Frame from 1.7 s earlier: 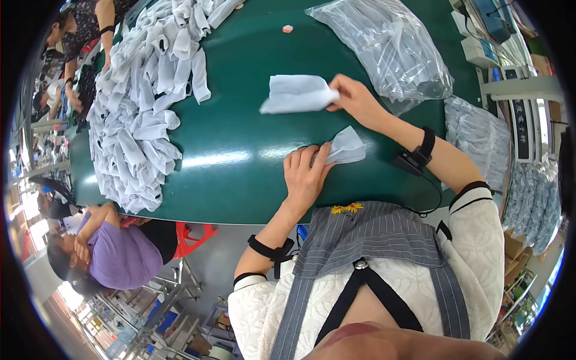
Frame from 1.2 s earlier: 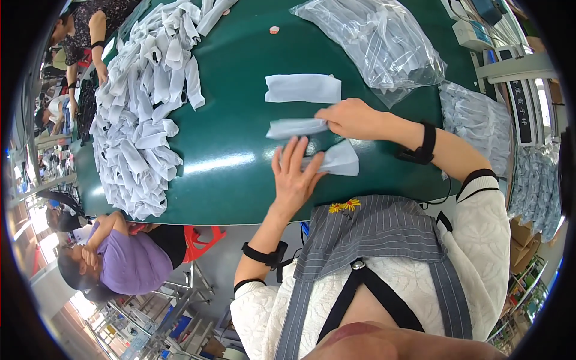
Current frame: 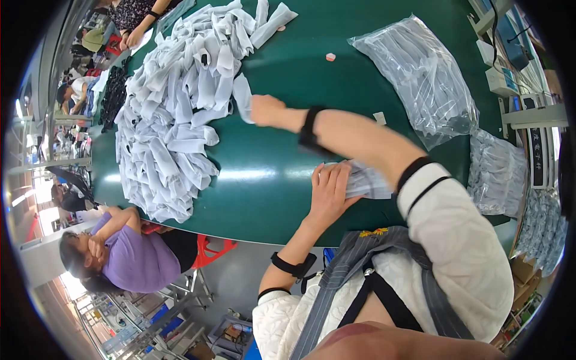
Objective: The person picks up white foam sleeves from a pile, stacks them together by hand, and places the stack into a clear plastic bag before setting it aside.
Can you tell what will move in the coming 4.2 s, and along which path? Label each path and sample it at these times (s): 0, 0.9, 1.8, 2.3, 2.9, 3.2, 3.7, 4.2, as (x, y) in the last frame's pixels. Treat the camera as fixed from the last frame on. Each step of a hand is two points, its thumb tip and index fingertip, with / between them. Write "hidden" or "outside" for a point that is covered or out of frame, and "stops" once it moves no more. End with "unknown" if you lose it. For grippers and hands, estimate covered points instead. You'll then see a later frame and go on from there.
stack of white foam sleeves: (364, 180) (349, 151) (371, 170) (411, 135) (412, 90) (397, 83) hidden hidden
clear plastic bag of sleeves: (419, 79) (419, 79) (419, 79) (419, 79) (417, 65) (414, 66) (416, 69) (409, 67)
left hand: (357, 195)/(350, 169) (349, 177)/(331, 153) (378, 138)/(382, 118) (398, 102)/(404, 89) (418, 119)/(439, 106) (419, 120)/(437, 108) (416, 122)/(435, 110) (402, 123)/(419, 106)
right hand: (252, 109)/(260, 105) (375, 194)/(367, 174) (382, 202)/(381, 165) (431, 165)/(431, 123) (416, 129)/(422, 90) (398, 116)/(402, 81) (407, 133)/(420, 105) (423, 106)/(420, 92)

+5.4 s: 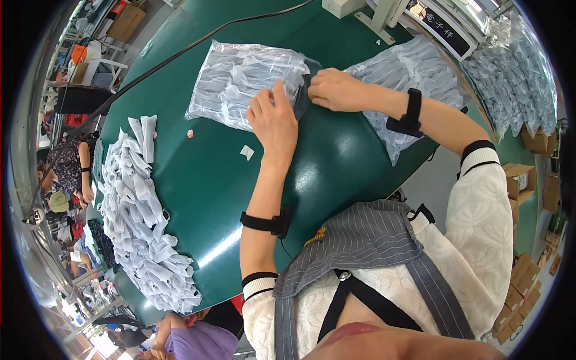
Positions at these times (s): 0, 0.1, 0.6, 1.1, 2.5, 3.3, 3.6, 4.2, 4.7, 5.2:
clear plastic bag of sleeves: (250, 86) (247, 87) (246, 98) (251, 105) (247, 110) (240, 115) (237, 109) (243, 116) (242, 119) (311, 115)
left hand: (284, 101)/(282, 91) (284, 88)/(283, 81) (317, 94)/(320, 89) (294, 143)/(305, 150) (303, 155)/(316, 157) (285, 155)/(300, 152) (297, 149)/(312, 154) (298, 156)/(312, 155) (297, 172)/(306, 162) (253, 140)/(275, 124)
right hand: (313, 98)/(312, 92) (311, 101)/(310, 95) (306, 117)/(302, 113) (308, 134)/(302, 135) (311, 106)/(309, 110) (295, 138)/(291, 141) (290, 133)/(286, 135) (315, 106)/(314, 100) (273, 123)/(284, 139) (315, 86)/(357, 125)

